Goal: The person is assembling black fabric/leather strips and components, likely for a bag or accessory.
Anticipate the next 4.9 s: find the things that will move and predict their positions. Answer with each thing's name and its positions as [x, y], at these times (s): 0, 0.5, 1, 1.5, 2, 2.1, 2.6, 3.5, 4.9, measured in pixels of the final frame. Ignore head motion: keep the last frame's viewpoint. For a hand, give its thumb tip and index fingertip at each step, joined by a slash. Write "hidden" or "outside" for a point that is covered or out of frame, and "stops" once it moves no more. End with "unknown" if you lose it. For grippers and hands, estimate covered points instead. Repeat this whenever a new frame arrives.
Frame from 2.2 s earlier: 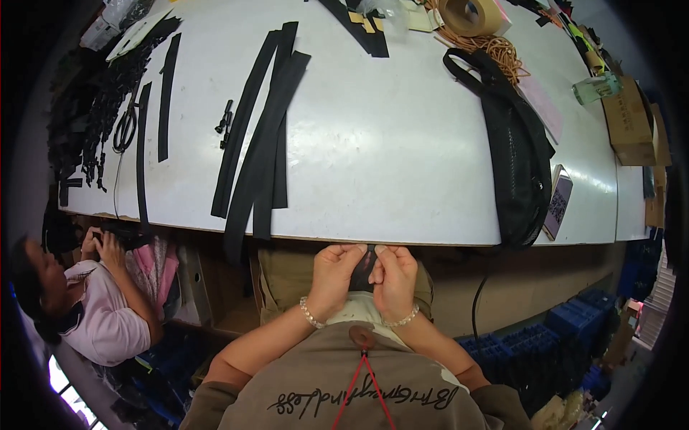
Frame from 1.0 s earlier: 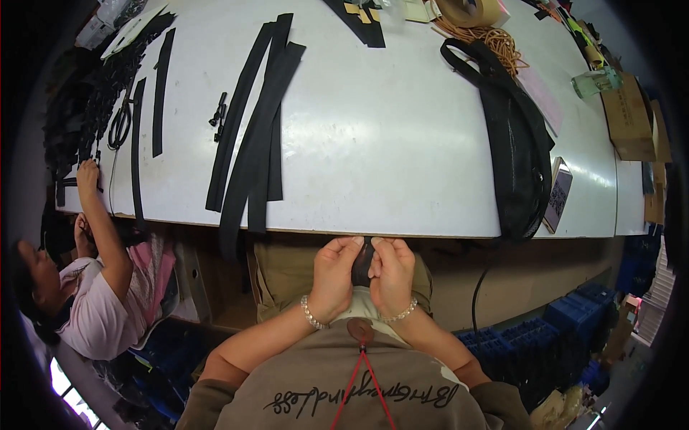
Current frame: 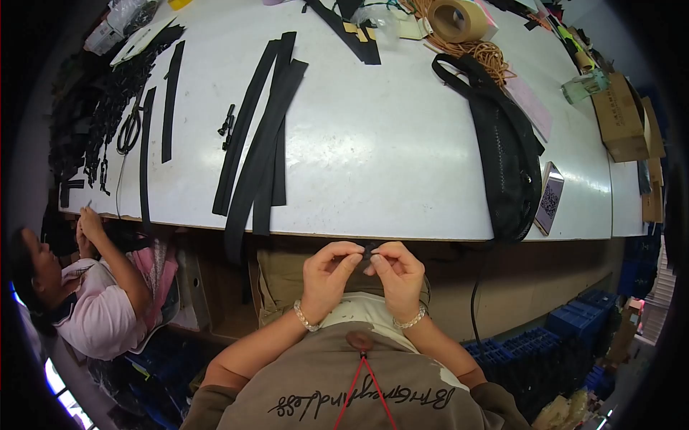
right hand: [375, 259]/[376, 254] [375, 249]/[373, 252] [375, 248]/[377, 251] [379, 245]/[377, 248] [380, 260]/[381, 257] [381, 261]/[383, 258] [382, 262]/[383, 256] [371, 263]/[373, 253] [372, 260]/[370, 254]

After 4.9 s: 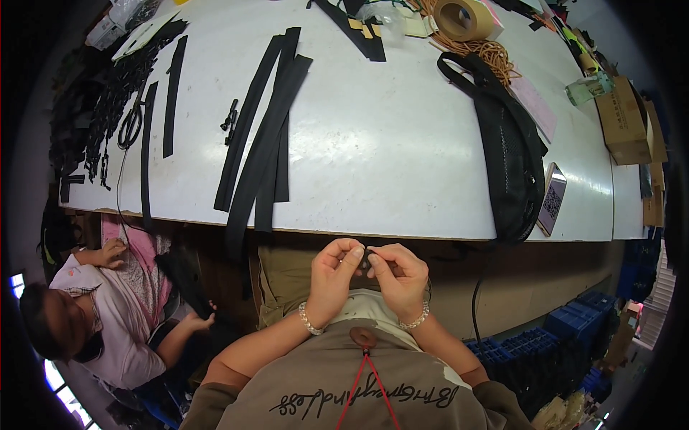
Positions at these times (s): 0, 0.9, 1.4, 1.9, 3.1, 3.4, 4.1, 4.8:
black zipper strip: [364, 264] [365, 261] [369, 226] [373, 236] [374, 262] [374, 256] [254, 151] [246, 157]
left hand: [359, 250]/[362, 249] [361, 247]/[365, 245] [373, 207]/[375, 198] [376, 198]/[371, 202] [370, 230]/[381, 224] [369, 219]/[379, 216] [225, 70]/[235, 66] [193, 69]/[200, 74]
right hand: [375, 258]/[373, 252] [377, 253]/[375, 251] [378, 212]/[371, 183] [373, 215]/[368, 208] [375, 251]/[365, 245] [376, 243]/[364, 235] [356, 225]/[352, 204] [365, 206]/[360, 196]

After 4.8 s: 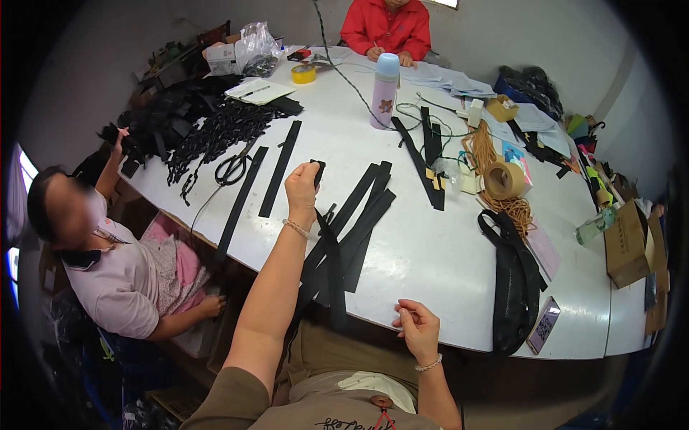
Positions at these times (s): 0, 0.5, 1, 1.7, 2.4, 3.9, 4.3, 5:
black zipper strip: [332, 249] [330, 251] [400, 337] [407, 344] [390, 369] [381, 371] [381, 374] [380, 379]
left hand: [317, 165]/[321, 172] [315, 166]/[319, 173] [415, 313]/[418, 313] [402, 355]/[399, 349] [406, 348]/[407, 344] [398, 346]/[406, 339] [397, 346]/[403, 339] [395, 352]/[404, 348]
right hand: [404, 312]/[401, 305] [403, 312]/[400, 305] [404, 339]/[406, 322] [411, 342]/[415, 338] [415, 341]/[418, 335] [402, 354]/[406, 357] [402, 351]/[405, 348] [397, 359]/[401, 360]

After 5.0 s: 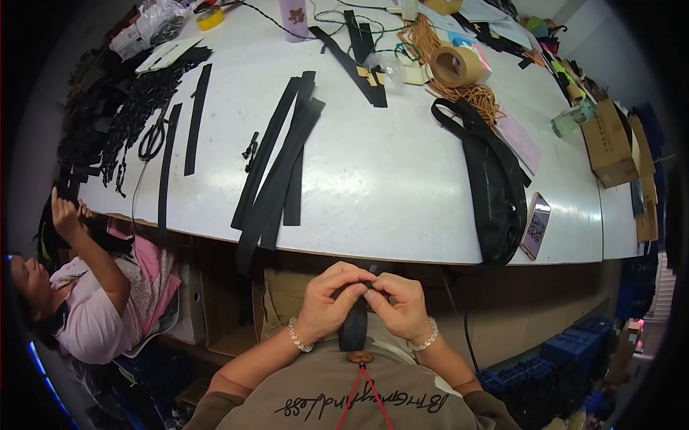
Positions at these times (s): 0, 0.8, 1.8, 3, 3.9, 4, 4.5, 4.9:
left hand: [362, 286]/[372, 279] [362, 292]/[363, 283] [360, 276]/[369, 263] [363, 277]/[369, 267] [363, 285]/[369, 274] stops
right hand: [368, 294]/[372, 294] [374, 293]/[376, 287] [368, 282]/[368, 276] [370, 283]/[374, 282] [370, 287]/[373, 284] [370, 291]/[372, 287] [369, 295]/[370, 292] [373, 289]/[375, 285]

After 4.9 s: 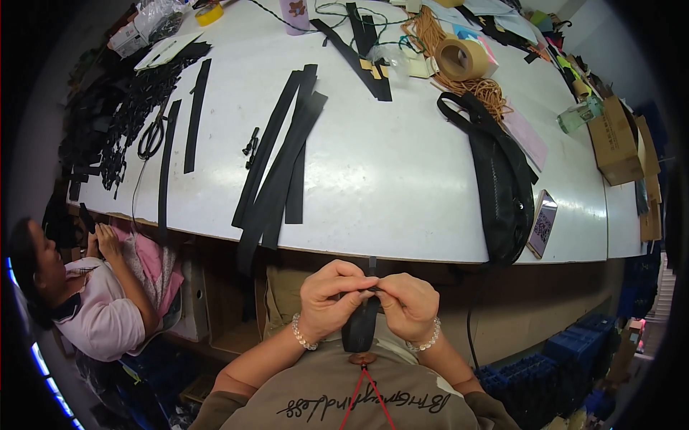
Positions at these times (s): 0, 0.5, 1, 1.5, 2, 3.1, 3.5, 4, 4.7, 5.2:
black zipper strip: [360, 325] [358, 329] [362, 314] [365, 307] [366, 307] [364, 325] [366, 309] [367, 307] [373, 246] [397, 252]
left hand: [369, 292]/[373, 278] [368, 296]/[374, 284] [364, 278]/[367, 278] [363, 267]/[365, 268] [362, 266]/[364, 269] [366, 289]/[367, 283] [363, 271]/[364, 270] [363, 264]/[364, 264] [394, 217]/[396, 210] [401, 196]/[396, 203]
right hand: [378, 290]/[380, 286] [378, 297]/[378, 295] [378, 277]/[376, 284] [381, 267]/[377, 268] [378, 268]/[376, 268] [381, 290]/[383, 285] [375, 272]/[372, 275] [378, 263]/[375, 269] [391, 226]/[391, 202] [397, 222]/[397, 209]

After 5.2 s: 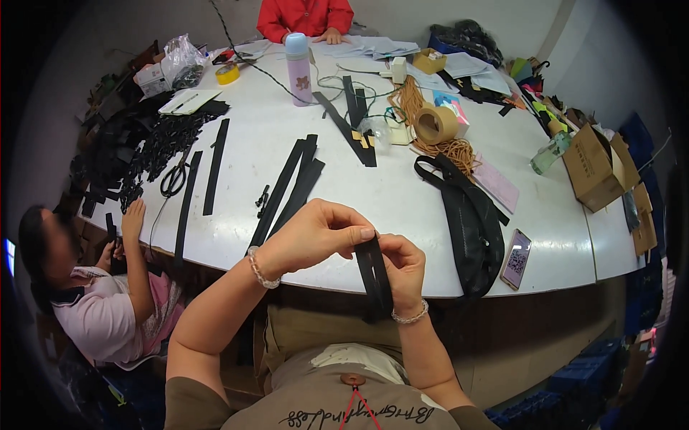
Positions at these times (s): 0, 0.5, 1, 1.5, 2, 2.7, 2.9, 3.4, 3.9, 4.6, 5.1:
black zipper strip: [374, 276] [371, 288] [371, 307] [353, 300] [354, 297] [350, 288] [337, 279] [208, 192] [221, 165] [228, 178] [228, 178]
left hand: [373, 233]/[372, 239] [369, 241]/[371, 249] [365, 257]/[366, 270] [349, 257]/[353, 270] [357, 271]/[368, 267] [350, 270]/[362, 263] [341, 295]/[346, 279] [222, 151]/[223, 143] [227, 191]/[223, 181] [269, 208]/[264, 202] [266, 206]/[267, 204]
right hand: [373, 255]/[373, 245] [371, 255]/[363, 251] [368, 274]/[358, 270] [354, 301]/[351, 295] [358, 294]/[353, 289] [357, 281]/[356, 279] [350, 277]/[350, 271] [347, 294]/[343, 286] [355, 305]/[351, 301] [347, 311]/[342, 307] [311, 180]/[332, 174]

